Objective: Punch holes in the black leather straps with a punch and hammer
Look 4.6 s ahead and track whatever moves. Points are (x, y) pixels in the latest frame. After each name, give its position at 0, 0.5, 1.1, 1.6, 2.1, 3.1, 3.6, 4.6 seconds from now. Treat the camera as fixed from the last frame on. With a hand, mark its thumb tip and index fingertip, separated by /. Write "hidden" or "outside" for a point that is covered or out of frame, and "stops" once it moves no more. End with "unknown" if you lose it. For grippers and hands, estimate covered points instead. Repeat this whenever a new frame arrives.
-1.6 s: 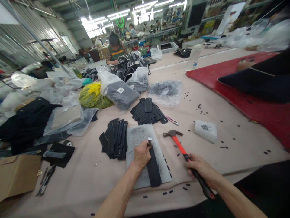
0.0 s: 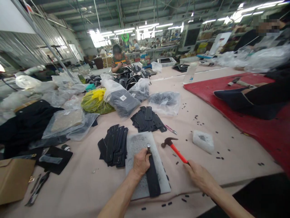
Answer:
claw hammer with orange and black handle: (187, 163) (188, 162) (188, 162) (188, 162) (188, 162) (184, 158) (189, 151) hidden
metal hole punch: (148, 150) (135, 142) (132, 150) (135, 158) (136, 157) (144, 157) (147, 156) (147, 159)
black leather strap: (152, 176) (151, 171) (144, 152) (144, 152) (143, 150) stops
left hand: (147, 154)/(149, 154) (141, 146)/(142, 147) (139, 154)/(141, 153) (142, 160)/(144, 157) (143, 160)/(145, 158) (145, 162)/(148, 159) stops
right hand: (185, 162)/(186, 166) (151, 196)/(148, 165) (144, 172)/(143, 148) (151, 168)/(149, 153) (151, 166)/(148, 152) (180, 160)/(181, 157) (182, 153)/(182, 157) unknown

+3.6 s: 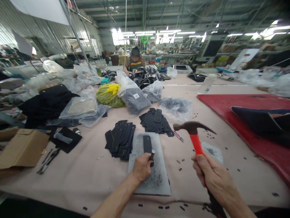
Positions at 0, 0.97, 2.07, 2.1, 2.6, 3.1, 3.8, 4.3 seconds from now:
claw hammer with orange and black handle: (201, 159) hidden (194, 179) stops
metal hole punch: (152, 155) (152, 159) (138, 147) (138, 148) (140, 150) (142, 147) stops
left hand: (149, 161)/(152, 161) (149, 161)/(153, 160) (143, 153)/(144, 154) (143, 154)/(144, 155) (144, 155)/(146, 154) stops

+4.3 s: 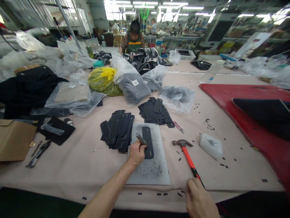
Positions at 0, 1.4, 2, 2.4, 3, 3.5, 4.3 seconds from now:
metal hole punch: (141, 140) (139, 150) (138, 149) (136, 147) (137, 135) (146, 135) (146, 135)
black leather strap: (148, 142) (149, 110) (155, 109) stops
black leather strap: hidden hidden (114, 129) (146, 132) (150, 158) stops
left hand: (144, 145)/(147, 143) (138, 156)/(140, 154) (137, 155)/(141, 152) (136, 150)/(140, 149) (142, 141)/(144, 141) (149, 139)/(152, 138) (149, 139)/(152, 138)
right hand: (182, 180)/(183, 184) (136, 115)/(138, 110) (112, 137)/(110, 136) (150, 135)/(141, 129) (158, 169)/(146, 157) stops

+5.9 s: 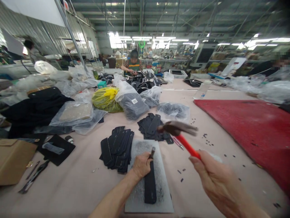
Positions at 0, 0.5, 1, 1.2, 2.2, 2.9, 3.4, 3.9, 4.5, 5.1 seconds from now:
claw hammer with orange and black handle: (198, 157) (196, 171) (195, 180) (197, 187) stops
metal hole punch: (153, 153) (153, 153) (151, 154) (151, 155) (142, 154) (144, 155) (142, 155) (142, 154) (138, 154) (142, 158)
black leather strap: (150, 182) (150, 182) (150, 182) (150, 181) (149, 180) (148, 179) (148, 178) (148, 178) (147, 155) (148, 154)

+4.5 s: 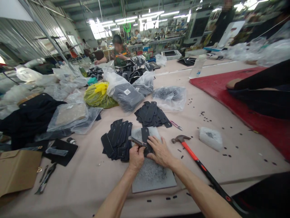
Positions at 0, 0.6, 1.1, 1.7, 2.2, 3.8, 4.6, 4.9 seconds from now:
claw hammer with orange and black handle: (198, 161) (198, 161) (198, 161) (198, 161) (198, 161) (184, 149) (195, 158) (201, 164)
metal hole punch: (137, 142) (141, 145) (143, 147) (147, 147) (149, 147) (150, 148) (149, 146) (149, 145)
left hand: (143, 146)/(145, 145) (146, 149)/(149, 147) (147, 149)/(150, 147) (148, 151)/(151, 148) (148, 151)/(151, 150) stops
right hand: (149, 155)/(147, 142) (152, 155)/(150, 141) (153, 154)/(150, 141) (153, 155)/(150, 141) (156, 153)/(152, 142) (182, 151)/(188, 159) (193, 156)/(196, 162) (162, 155)/(158, 144)

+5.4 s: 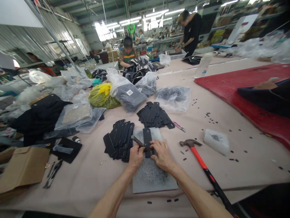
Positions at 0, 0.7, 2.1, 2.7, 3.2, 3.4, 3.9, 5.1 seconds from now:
black leather strap: (148, 142) (148, 142) (153, 144) (153, 143) (161, 142) (174, 147) (163, 146) (150, 114)
right hand: (155, 156)/(150, 150) (151, 150)/(153, 140) (155, 156)/(161, 151) (160, 153)/(163, 155) (165, 151)/(166, 151) (162, 152)/(161, 151) (148, 148)/(148, 149) (151, 119)/(153, 117)

